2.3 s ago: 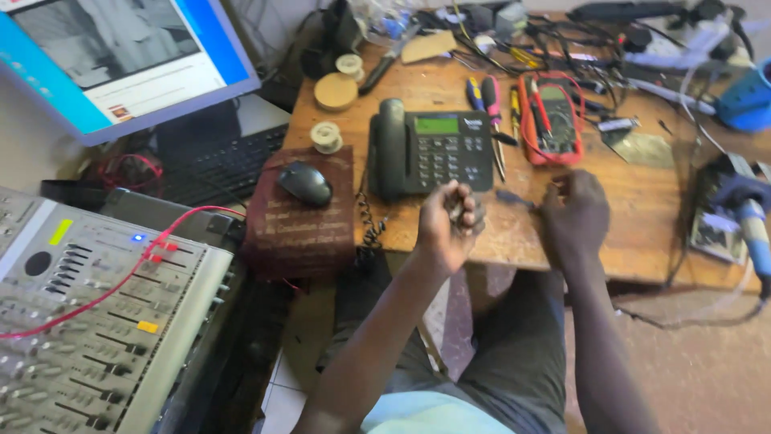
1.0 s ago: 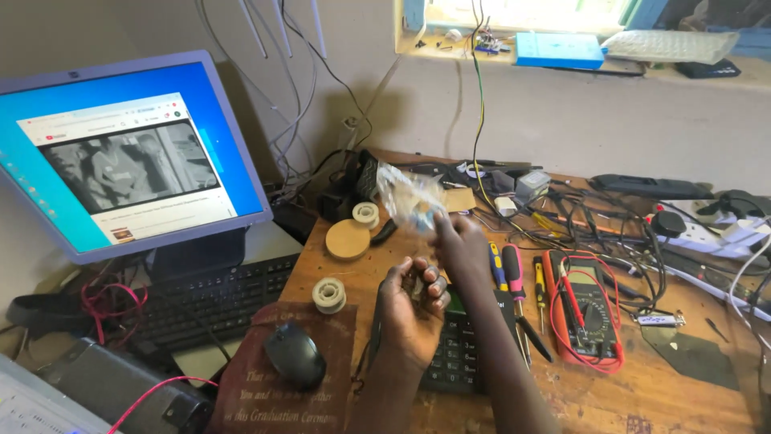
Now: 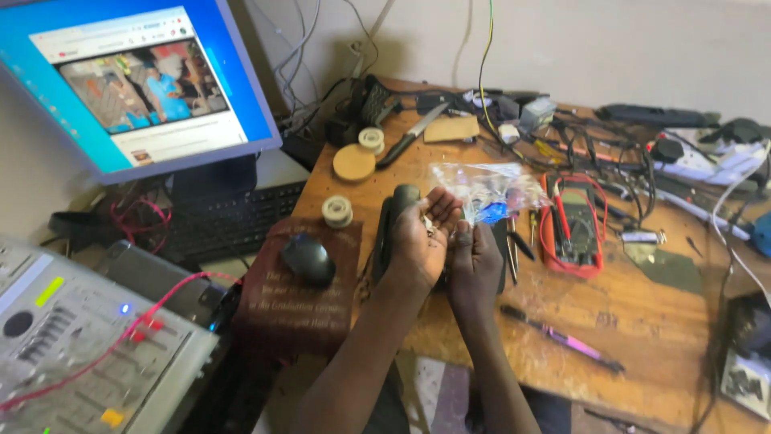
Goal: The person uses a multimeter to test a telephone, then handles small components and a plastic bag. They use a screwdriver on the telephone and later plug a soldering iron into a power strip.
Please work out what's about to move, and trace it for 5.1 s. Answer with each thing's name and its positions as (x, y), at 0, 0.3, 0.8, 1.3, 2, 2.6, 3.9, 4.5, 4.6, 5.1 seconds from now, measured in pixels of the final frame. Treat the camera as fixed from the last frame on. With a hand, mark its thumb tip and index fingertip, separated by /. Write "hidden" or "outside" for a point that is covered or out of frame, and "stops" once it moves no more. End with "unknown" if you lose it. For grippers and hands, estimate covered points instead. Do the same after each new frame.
small metal components: (428, 224) (442, 258) (468, 284) hidden hidden hidden hidden hidden hidden hidden
clear plastic bag with blue patch: (488, 193) (514, 236) (533, 300) (544, 357) (543, 337) (544, 365) (516, 309) (545, 351) (549, 343) (569, 354)
left hand: (427, 200)/(442, 190) (443, 234)/(458, 223) (485, 266)/(494, 247) (540, 299)/(521, 313) (546, 316)/(578, 283) (592, 333)/(610, 286) (616, 384)/(623, 300) (543, 286)/(542, 279) (556, 292)/(544, 268) (535, 264)/(504, 280)
right hand: (467, 221)/(459, 246) (482, 270)/(462, 295) (469, 327)/(444, 351) (469, 336)/(445, 352) (539, 304)/(579, 289) (567, 309)/(597, 300) (626, 381)/(623, 312) (546, 306)/(561, 286) (558, 302)/(565, 291) (590, 305)/(614, 276)

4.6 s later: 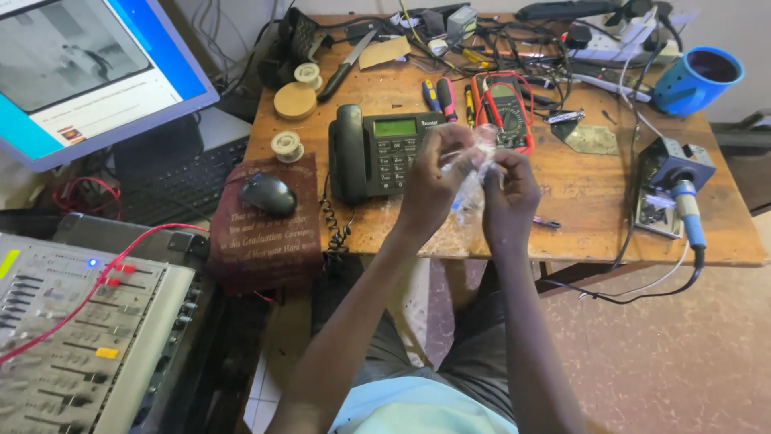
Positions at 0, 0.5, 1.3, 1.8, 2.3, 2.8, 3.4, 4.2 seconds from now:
clear plastic bag with blue patch: (472, 178) (485, 176) (477, 169) (475, 182) (472, 146) (498, 186) (525, 191) hidden
left hand: (481, 152)/(469, 135) (459, 131)/(439, 156) (482, 200)/(472, 146) (460, 162)/(451, 167) (466, 180)/(467, 150) (497, 203)/(486, 177) (487, 227)/(506, 211) (366, 173)/(351, 145)
right hand: (490, 170)/(493, 157) (507, 151)/(528, 130) (502, 129)/(521, 114) (478, 190)/(490, 166) (488, 163)/(496, 160) (505, 180)/(509, 178) (557, 151)/(531, 188) (572, 162)/(597, 155)

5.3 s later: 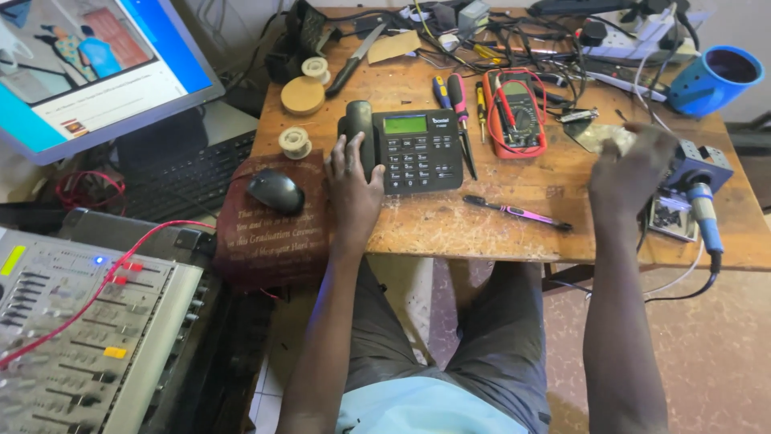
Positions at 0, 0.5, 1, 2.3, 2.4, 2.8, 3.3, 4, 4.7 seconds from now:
orange multimeter with test leads: (516, 113) (516, 113) (516, 113) (518, 102) (518, 106) (519, 138) (487, 194) (504, 179) (507, 175)
left hand: (378, 167)/(363, 136) (377, 167)/(361, 136) (377, 169)/(362, 137) (508, 109)/(496, 95) (510, 113)/(497, 95) (539, 153)/(503, 109) (444, 203)/(450, 195) (489, 154)/(485, 128) (494, 152)/(489, 123)
right hand: (613, 143)/(627, 129) (583, 168)/(595, 149) (594, 162)/(604, 148) (504, 113)/(532, 109) (499, 120)/(535, 105) (501, 192)/(554, 140) (488, 231)/(541, 170) (496, 204)/(521, 196) (503, 199)/(514, 195)

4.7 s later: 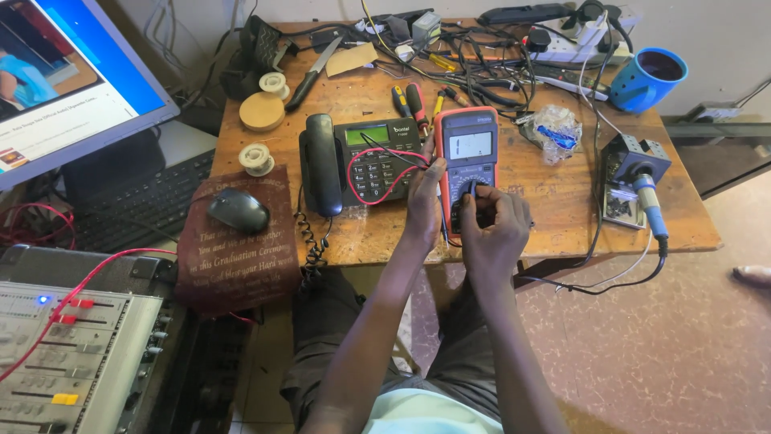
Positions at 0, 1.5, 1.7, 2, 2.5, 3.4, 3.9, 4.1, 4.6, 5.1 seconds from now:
orange multimeter with test leads: (469, 175) (426, 162) (445, 157) (442, 145) (413, 138) (521, 179) (549, 193) (552, 183) (558, 188) (558, 188)
pink and black toothbrush: (486, 210) (486, 210) (503, 217) (512, 198) (507, 237) (535, 241) (589, 182) (577, 179) (569, 161) (581, 147)
left hand: (455, 154)/(448, 126) (403, 142)/(392, 114) (419, 131)/(419, 107) (416, 120)/(414, 100) (379, 121)/(374, 93) (508, 157)/(506, 155) (532, 177)/(512, 167) (547, 188)/(516, 167) (528, 188)/(534, 173) (548, 189)/(542, 167)
right hand: (469, 198)/(478, 193) (502, 225)/(502, 201) (492, 223)/(496, 210) (523, 211)/(521, 210) (532, 244)/(514, 243) (541, 248)/(526, 239) (582, 197)/(586, 194) (571, 191)/(579, 188) (543, 175)/(553, 170) (564, 160)/(573, 163)

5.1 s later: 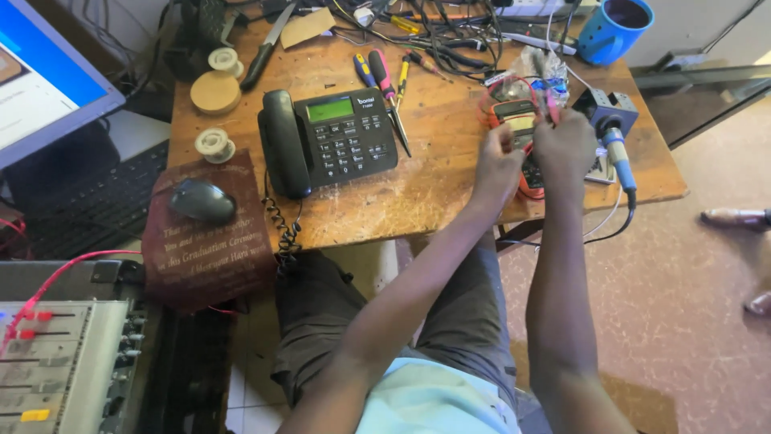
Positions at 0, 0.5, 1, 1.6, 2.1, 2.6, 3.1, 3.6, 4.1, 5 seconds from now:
pink and black toothbrush: (553, 106) (533, 107) (472, 90) (391, 68) (398, 70) (421, 70) (417, 66) (417, 64) (422, 67) (478, 99)
blue and yellow screwdriver: (364, 72) (364, 72) (364, 72) (364, 72) (364, 72) (371, 66) (373, 67) (376, 68) (392, 68) (446, 73)
pink and black screwdriver: (382, 76) (382, 76) (382, 76) (382, 76) (383, 66) (409, 69) (405, 63) (405, 61) (412, 68) (469, 108)
small yellow screwdriver: (402, 75) (402, 75) (402, 75) hidden hidden (422, 58) (420, 55) (419, 52) (427, 64) hidden
left hand: (523, 153)/(516, 131) (524, 171)/(523, 155) (446, 178)/(444, 147) (409, 143)/(413, 127) (401, 116)/(405, 101) (387, 87)/(363, 67) (381, 83)/(368, 63) (381, 83)/(367, 61) (394, 75)/(380, 67) (460, 105)/(441, 98)
right hand: (538, 121)/(547, 123) (535, 131)/(545, 114) (457, 108)/(460, 101) (378, 83)/(402, 86) (376, 88)/(404, 88) (399, 81)/(412, 92) (397, 82)/(409, 88) (397, 85)/(407, 87) (407, 80)/(412, 89) (463, 125)/(475, 129)

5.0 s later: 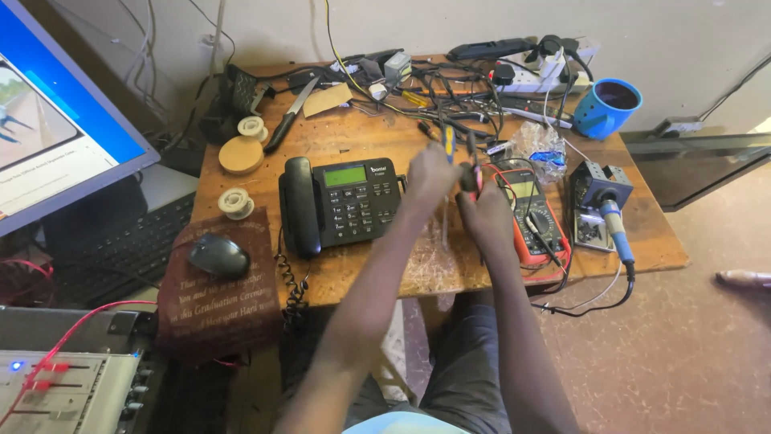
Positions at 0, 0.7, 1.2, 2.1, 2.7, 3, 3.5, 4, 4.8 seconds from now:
pink and black toothbrush: (477, 171) (478, 181) (474, 186) (487, 202) (492, 211) hidden hidden hidden hidden
blue and yellow screwdriver: (448, 145) (456, 179) stops
pink and black screwdriver: (467, 180) (471, 182) (467, 179) (473, 181) (474, 178) (474, 179) (472, 179) (466, 180) (446, 185)
left hand: (461, 173)/(444, 165) (460, 195)/(446, 179) (466, 191)/(456, 173) (479, 204)/(464, 173) (479, 244)/(476, 209) (479, 238)/(477, 209) (480, 239)/(477, 213) (421, 261)/(425, 242) (330, 210)/(302, 202)
right hand: (463, 193)/(475, 196) (473, 201)/(494, 183) (476, 196)/(485, 194) (499, 219)/(499, 199) (508, 229)/(511, 209) (489, 207)/(501, 205) (475, 195)/(482, 197) (446, 209)/(452, 205) (366, 173)/(385, 162)

